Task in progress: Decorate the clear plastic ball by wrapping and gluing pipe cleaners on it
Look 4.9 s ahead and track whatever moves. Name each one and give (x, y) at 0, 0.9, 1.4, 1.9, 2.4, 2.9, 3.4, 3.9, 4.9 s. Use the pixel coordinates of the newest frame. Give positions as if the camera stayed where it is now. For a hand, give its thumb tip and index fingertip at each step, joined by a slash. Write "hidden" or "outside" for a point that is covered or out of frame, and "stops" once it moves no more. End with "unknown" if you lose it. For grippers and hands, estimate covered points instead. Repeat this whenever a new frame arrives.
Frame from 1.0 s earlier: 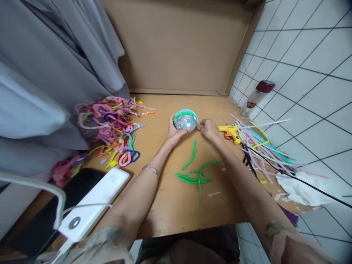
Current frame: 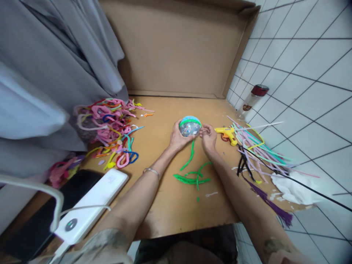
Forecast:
left hand: (194, 137)/(183, 120) (180, 128)/(182, 126) (181, 126)/(181, 127) (184, 125)/(179, 126) (182, 125)/(180, 127) (186, 128)/(180, 127) (188, 130)/(181, 126) (190, 131)/(182, 127) (179, 127)/(181, 126)
right hand: (202, 131)/(200, 126) (202, 134)/(200, 129) (195, 131)/(199, 129) (191, 134)/(196, 125) (191, 135)/(194, 127) (193, 134)/(195, 126) (199, 131)/(199, 131) stops

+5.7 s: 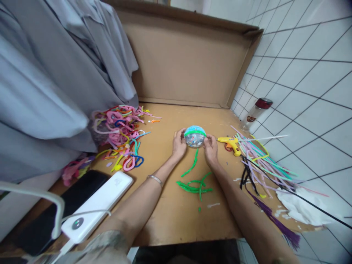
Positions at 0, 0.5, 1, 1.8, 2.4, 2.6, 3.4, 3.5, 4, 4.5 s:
left hand: (185, 137)/(187, 129) (199, 142)/(190, 128) (195, 137)/(185, 125) (198, 140)/(189, 126) stops

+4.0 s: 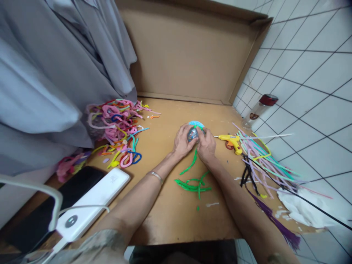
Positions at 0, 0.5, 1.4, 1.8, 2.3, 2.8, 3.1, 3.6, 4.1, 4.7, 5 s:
left hand: (198, 137)/(194, 126) (198, 138)/(193, 125) (196, 137)/(191, 125) (192, 133)/(188, 124) (179, 128)/(179, 126) (184, 129)/(183, 126) (192, 132)/(184, 122) (196, 136)/(190, 123) (198, 138)/(192, 124) (197, 138)/(192, 123) (197, 139)/(194, 125)
right hand: (200, 138)/(195, 127) (200, 138)/(197, 127) (205, 140)/(202, 129) (205, 141)/(204, 127) (205, 140)/(206, 127) (205, 141)/(206, 127) (212, 139)/(216, 124) (208, 139)/(208, 127) (203, 137)/(202, 128) (203, 137)/(204, 127) (201, 138)/(201, 129)

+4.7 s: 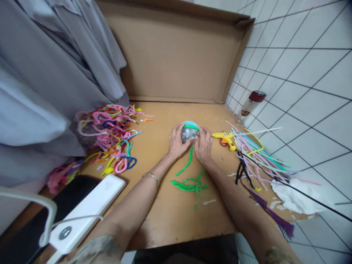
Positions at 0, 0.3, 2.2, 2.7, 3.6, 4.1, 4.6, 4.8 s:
left hand: (191, 139)/(185, 124) (192, 139)/(187, 126) (191, 139)/(187, 126) (191, 140)/(186, 127) (186, 132)/(185, 128) (184, 130)/(183, 127) stops
right hand: (197, 136)/(197, 127) (195, 138)/(194, 129) (197, 129)/(190, 130) (197, 131)/(195, 130) (194, 130)/(194, 133) (194, 129)/(194, 131) stops

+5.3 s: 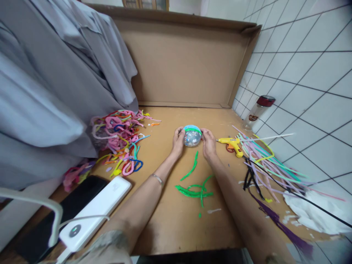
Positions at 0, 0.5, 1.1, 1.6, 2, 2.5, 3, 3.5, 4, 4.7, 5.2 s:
left hand: (184, 129)/(184, 129) (182, 129)/(184, 127) (180, 129)/(183, 128) (188, 132)/(187, 128) (187, 132)/(185, 127) (187, 132)/(184, 127) (187, 133)/(184, 127) (189, 137)/(186, 129) (196, 139)/(187, 128) (196, 141)/(186, 128) (196, 142)/(186, 128)
right hand: (204, 130)/(201, 131) (206, 130)/(202, 131) (206, 131)/(204, 130) (205, 131)/(202, 133) (206, 131)/(203, 132) (206, 131)/(202, 132) (205, 131)/(202, 130) (206, 132)/(203, 130) (207, 131)/(202, 130) (205, 129)/(210, 122) (196, 132)/(201, 124)

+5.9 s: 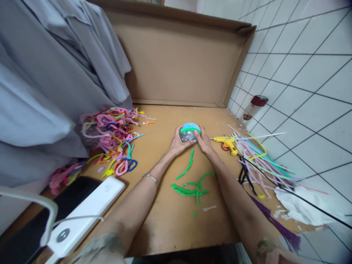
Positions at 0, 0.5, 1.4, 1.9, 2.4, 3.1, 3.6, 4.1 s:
left hand: (194, 142)/(184, 126) (194, 140)/(184, 126) (194, 141)/(185, 126) (193, 140)/(184, 125) (193, 140)/(183, 125) (194, 143)/(189, 133) (184, 145)/(186, 142) (186, 147)/(189, 145)
right hand: (195, 131)/(196, 124) (195, 130)/(198, 123) (195, 130)/(198, 123) (196, 130)/(199, 123) (197, 130)/(200, 123) (198, 142)/(197, 146) (231, 138)/(226, 142) (259, 149)/(258, 148)

